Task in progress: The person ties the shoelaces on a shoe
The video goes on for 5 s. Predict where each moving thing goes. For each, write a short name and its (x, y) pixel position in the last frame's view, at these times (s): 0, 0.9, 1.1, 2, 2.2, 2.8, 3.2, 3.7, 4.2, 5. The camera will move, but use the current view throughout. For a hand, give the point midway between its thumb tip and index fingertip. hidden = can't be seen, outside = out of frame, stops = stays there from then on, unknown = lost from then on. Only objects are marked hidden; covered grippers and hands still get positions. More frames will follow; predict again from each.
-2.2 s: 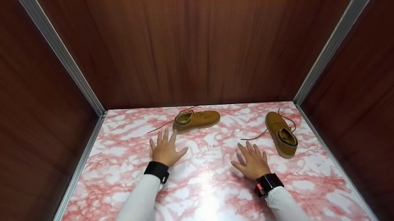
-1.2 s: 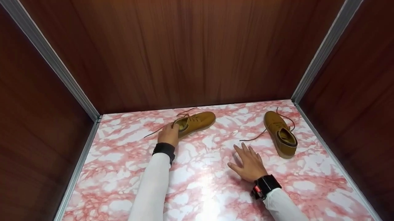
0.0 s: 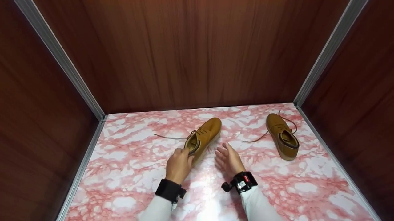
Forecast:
tan lace-up shoe: (202, 139) (213, 149) (213, 151) (207, 161) stops
left hand: (195, 151) (206, 163) (199, 157) (198, 149) (200, 150) (202, 152) (203, 151) (202, 142) (202, 144) (197, 140)
right hand: (227, 141) (221, 146) (222, 146) (214, 152) (214, 152) (215, 152) (215, 155) stops

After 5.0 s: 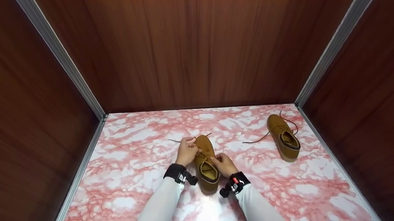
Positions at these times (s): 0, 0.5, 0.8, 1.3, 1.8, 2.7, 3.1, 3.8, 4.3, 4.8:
left hand: (198, 141) (196, 153) (195, 154) (195, 154) (194, 155) (187, 139) (202, 127) (208, 143) (214, 149) (213, 153)
right hand: (216, 156) (210, 149) (207, 150) (207, 142) (219, 127) (236, 132) (237, 132) (239, 132) (238, 133) (229, 123)

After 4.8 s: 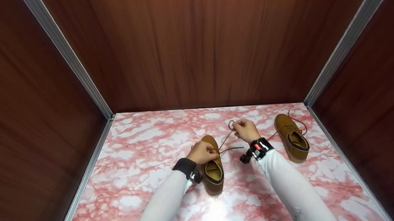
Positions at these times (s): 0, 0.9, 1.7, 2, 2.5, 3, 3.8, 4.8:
left hand: (219, 153) (213, 149) (214, 148) (213, 147) (213, 143) (211, 139) (210, 143) unknown
right hand: (235, 123) (231, 135) (227, 151) (229, 153) (235, 146) (237, 142) (228, 140) (214, 147)

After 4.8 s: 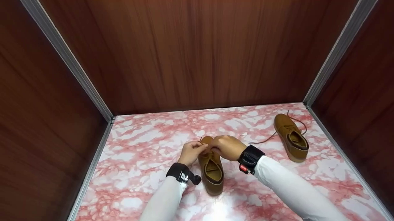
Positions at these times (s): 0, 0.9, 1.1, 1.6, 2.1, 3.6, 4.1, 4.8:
right hand: (213, 148) (226, 148) (225, 148) (216, 150) (222, 150) (228, 136) stops

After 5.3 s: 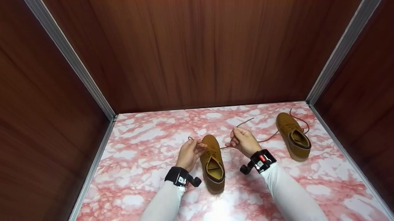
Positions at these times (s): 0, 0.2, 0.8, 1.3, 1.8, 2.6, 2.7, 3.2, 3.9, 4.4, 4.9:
left hand: (201, 138) (200, 139) (196, 147) (195, 151) (195, 152) (194, 152) (194, 152) (194, 151) (195, 151) (197, 152) (198, 149)
right hand: (236, 130) (238, 130) (246, 133) (248, 142) (249, 144) (249, 143) (250, 143) (250, 143) (244, 145) stops

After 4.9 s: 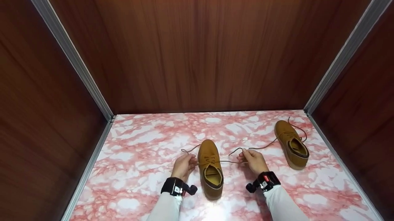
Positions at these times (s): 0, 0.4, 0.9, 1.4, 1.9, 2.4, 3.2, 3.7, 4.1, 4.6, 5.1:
left hand: (197, 153) (197, 147) (200, 142) (203, 138) (207, 139) (208, 149) (203, 151) (199, 149) (198, 151) (187, 149) (185, 152)
right hand: (245, 150) (246, 143) (245, 139) (244, 135) (244, 133) (232, 126) (225, 133) (209, 157) (207, 162) (213, 156) (215, 154)

